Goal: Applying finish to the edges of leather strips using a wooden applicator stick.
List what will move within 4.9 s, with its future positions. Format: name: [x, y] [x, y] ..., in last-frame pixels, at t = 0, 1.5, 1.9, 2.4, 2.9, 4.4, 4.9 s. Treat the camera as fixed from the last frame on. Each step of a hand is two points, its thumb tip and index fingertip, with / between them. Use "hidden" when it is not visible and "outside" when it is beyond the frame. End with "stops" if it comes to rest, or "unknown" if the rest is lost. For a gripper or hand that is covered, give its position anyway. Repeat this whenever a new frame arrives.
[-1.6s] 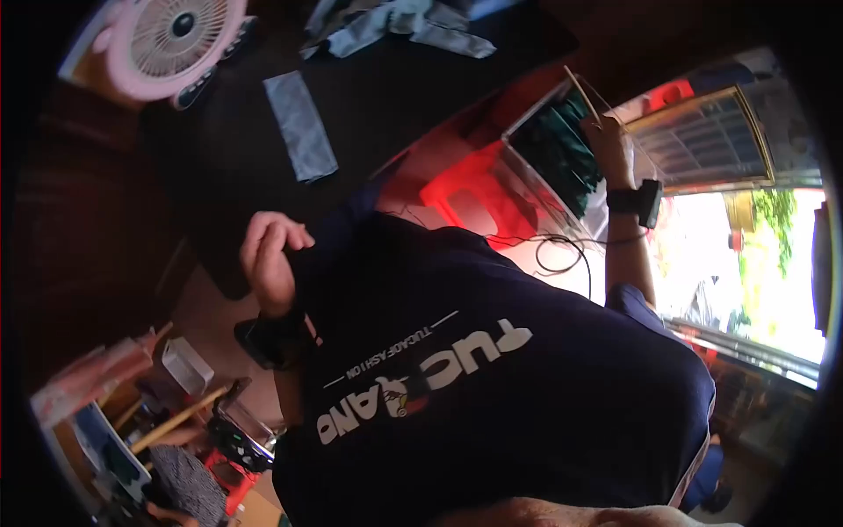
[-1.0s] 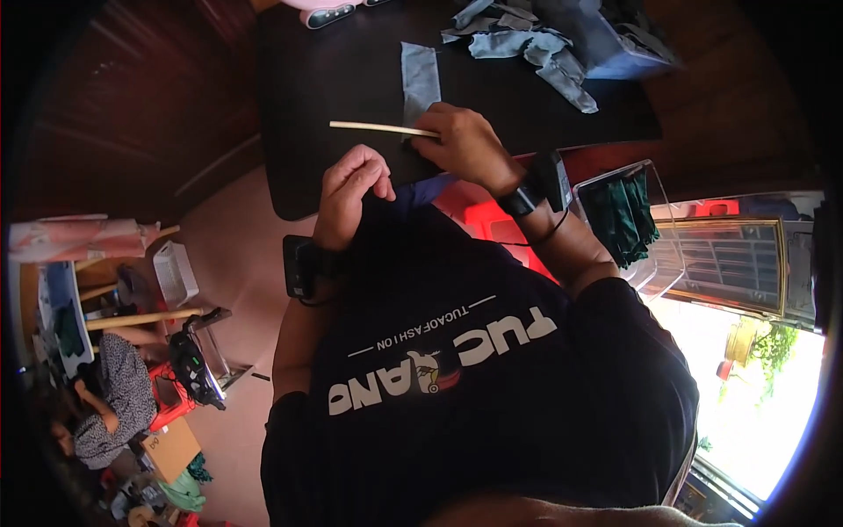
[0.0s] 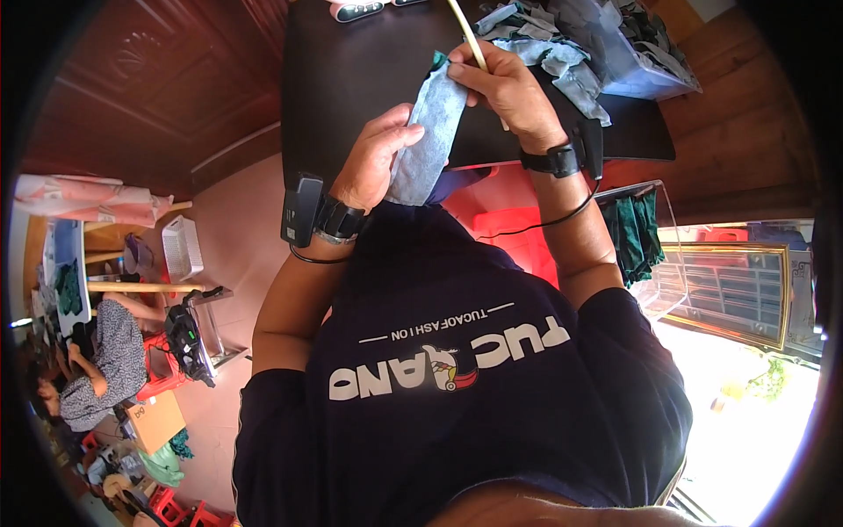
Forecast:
thin wooden stick: [473, 46] [417, 108] [422, 114] [397, 138] [409, 126] [413, 138] [417, 137]
grey and green fabric strip: [429, 132] [412, 153] [413, 149] [407, 147] [414, 156] [413, 173] [413, 172]
left hand: [417, 126]/[437, 119] [404, 154]/[402, 159] [401, 158]/[402, 158] [384, 161]/[397, 158] [414, 169]/[405, 170] [408, 175]/[419, 158] [413, 184]/[412, 178]
right hand: [452, 68]/[447, 68] [413, 158]/[412, 158] [415, 163]/[413, 162] [412, 172]/[414, 166] [424, 163]/[426, 159] [420, 182]/[423, 180] [421, 186]/[425, 186]

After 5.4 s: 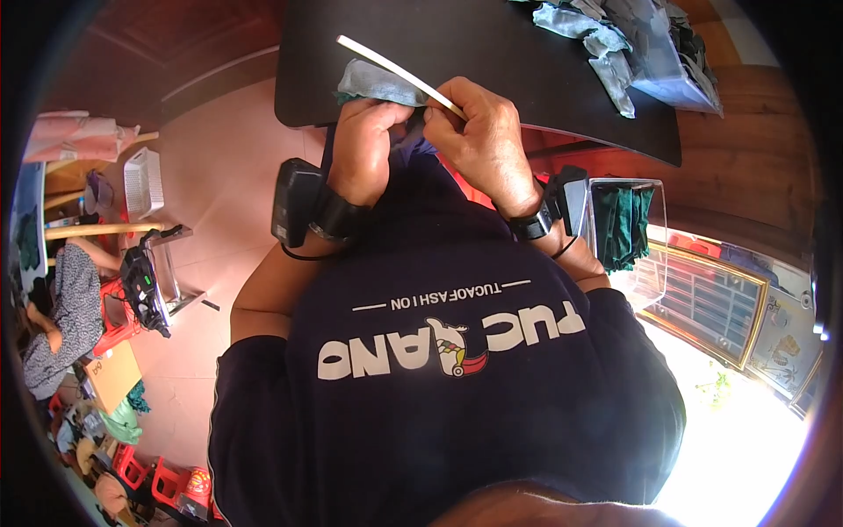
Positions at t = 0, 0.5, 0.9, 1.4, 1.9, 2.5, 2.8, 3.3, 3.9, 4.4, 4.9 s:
thin wooden stick: [414, 82] [430, 83] [387, 107] [404, 80] [428, 68] [497, 58] [495, 57] [483, 61] [464, 55] [440, 66] [423, 61]
grey and green fabric strip: [402, 96] [419, 118] [412, 78] [407, 117] [423, 123] [408, 93] [413, 96] [415, 98] [409, 105] [405, 98] [409, 86]
left hand: [401, 104]/[414, 106] [412, 118]/[433, 109] [396, 100]/[403, 87] [392, 99]/[417, 82] [413, 105]/[431, 119] [406, 111]/[417, 85] [416, 111]/[422, 84] [419, 116]/[421, 81] [421, 116]/[420, 88] [390, 84]/[421, 84] [382, 84]/[422, 73]
right hand: [438, 113]/[439, 107] [446, 114]/[447, 109] [413, 122]/[416, 118] [430, 107]/[435, 105] [435, 100]/[433, 96] [457, 86]/[441, 92] [441, 94]/[451, 92] [434, 95]/[441, 82] [432, 99]/[438, 106] [412, 125]/[421, 108] [429, 102]/[432, 88]

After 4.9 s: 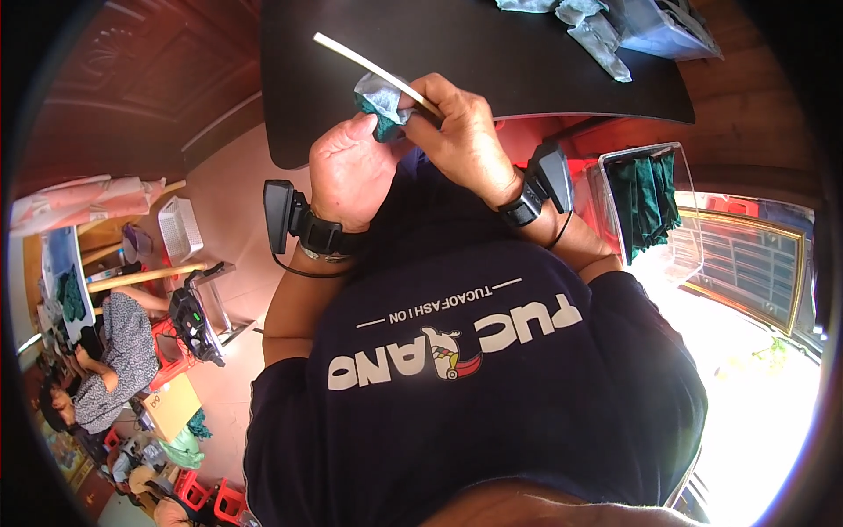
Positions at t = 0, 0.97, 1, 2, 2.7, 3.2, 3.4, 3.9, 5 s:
thin wooden stick: [393, 80] [441, 72] [443, 74] [437, 80] [395, 92] [396, 86] [390, 90] [401, 75] [416, 152]
grey and green fabric strip: [385, 108] [390, 121] [390, 121] [399, 117] [392, 113] [393, 137] [390, 143] [368, 139] [356, 163]
left hand: [357, 114]/[393, 92] [365, 122]/[401, 99] [364, 119]/[399, 98] [389, 139]/[409, 128] [385, 124]/[392, 117] [386, 131]/[397, 122] [382, 134]/[394, 128] [347, 129]/[372, 117] [351, 131]/[370, 154]
right hand: [409, 119]/[408, 104] [418, 113]/[412, 116] [419, 114]/[412, 117] [415, 125]/[414, 118] [407, 129]/[409, 119] [415, 132]/[415, 123] [412, 136]/[417, 129] [434, 107]/[428, 114] [433, 156]/[434, 150]

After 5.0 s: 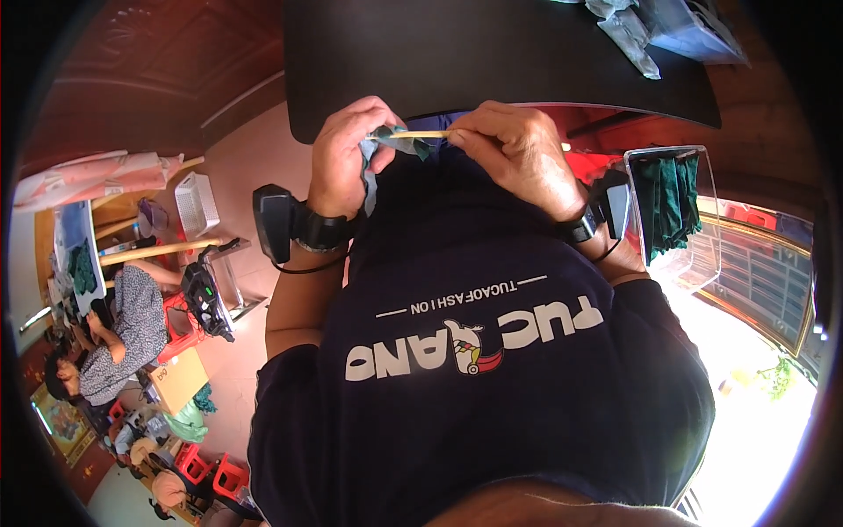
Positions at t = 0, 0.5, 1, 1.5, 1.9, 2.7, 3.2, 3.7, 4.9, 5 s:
thin wooden stick: [441, 133] [407, 134] [421, 117] [419, 133] [416, 123] [424, 123] [421, 132] [422, 123] stops
grey and green fabric strip: [379, 141] [380, 124] [363, 117] [373, 116] [370, 117] [360, 121] [378, 122] [356, 121] stops
left hand: [375, 108]/[393, 132] [344, 89]/[376, 92] [326, 82]/[354, 86] [378, 79]/[393, 98] [336, 80]/[367, 85] [324, 82]/[372, 96] [353, 79]/[402, 98] [316, 79]/[358, 94] stops
right hand: [458, 138]/[460, 132] [426, 143]/[420, 159] [457, 131]/[446, 121] [442, 149]/[426, 145] [440, 137]/[423, 134] [458, 135]/[446, 125] [442, 143]/[429, 142] [456, 135]/[453, 127] [448, 138]/[444, 135] [451, 137]/[448, 133]

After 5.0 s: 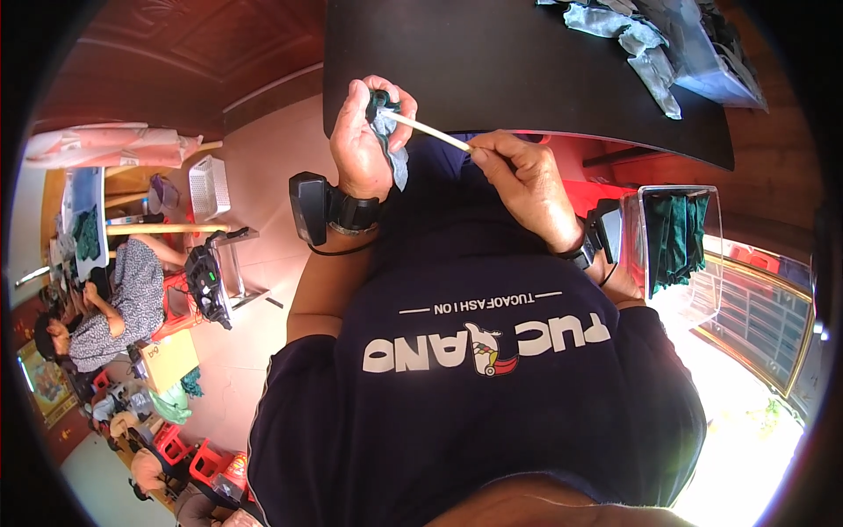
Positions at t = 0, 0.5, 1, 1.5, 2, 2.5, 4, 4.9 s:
thin wooden stick: [448, 138] [450, 145] [439, 145] [450, 143] [449, 146] [437, 161] [448, 146] [451, 138]
grey and green fabric strip: [385, 126] [398, 133] [393, 135] [382, 133] [381, 135] hidden [395, 121] [396, 98]
left hand: [352, 84]/[393, 95] [373, 85]/[416, 111] [359, 91]/[399, 103] [347, 89]/[390, 116] [351, 89]/[390, 128] [394, 102]/[396, 126] [374, 88]/[405, 96] [407, 90]/[432, 90]
right hand: [478, 155]/[475, 150] [475, 160]/[471, 162] [466, 157]/[459, 166] [477, 160]/[476, 162] [478, 161]/[476, 160] [463, 173]/[459, 177] [472, 161]/[468, 159] [465, 166]/[456, 172]

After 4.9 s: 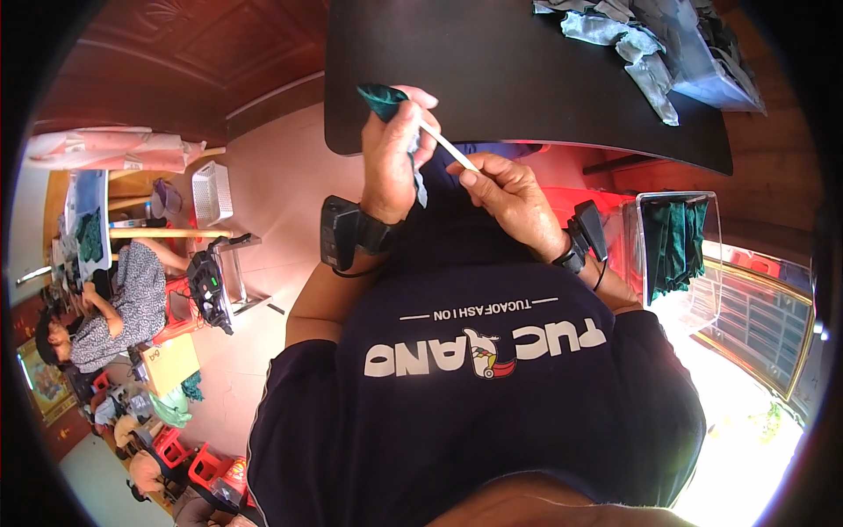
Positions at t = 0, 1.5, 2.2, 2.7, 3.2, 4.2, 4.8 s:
thin wooden stick: [449, 148] [456, 141] [458, 165] [458, 144] [447, 147] [429, 148] [437, 146]
grey and green fabric strip: [394, 108] [422, 104] [414, 148] [419, 114] [394, 111] [379, 100] [418, 132]
left hand: [405, 100]/[430, 100] [427, 120]/[456, 108] [368, 129]/[385, 137] [344, 109]/[396, 86] [370, 102]/[417, 93] [365, 110]/[399, 109] [332, 144]/[346, 113]
right hand: [462, 175]/[454, 181] [470, 163]/[458, 170] [477, 178]/[478, 183] [486, 170]/[478, 186] [469, 170]/[462, 176] [458, 176]/[450, 177] [471, 164]/[460, 181]

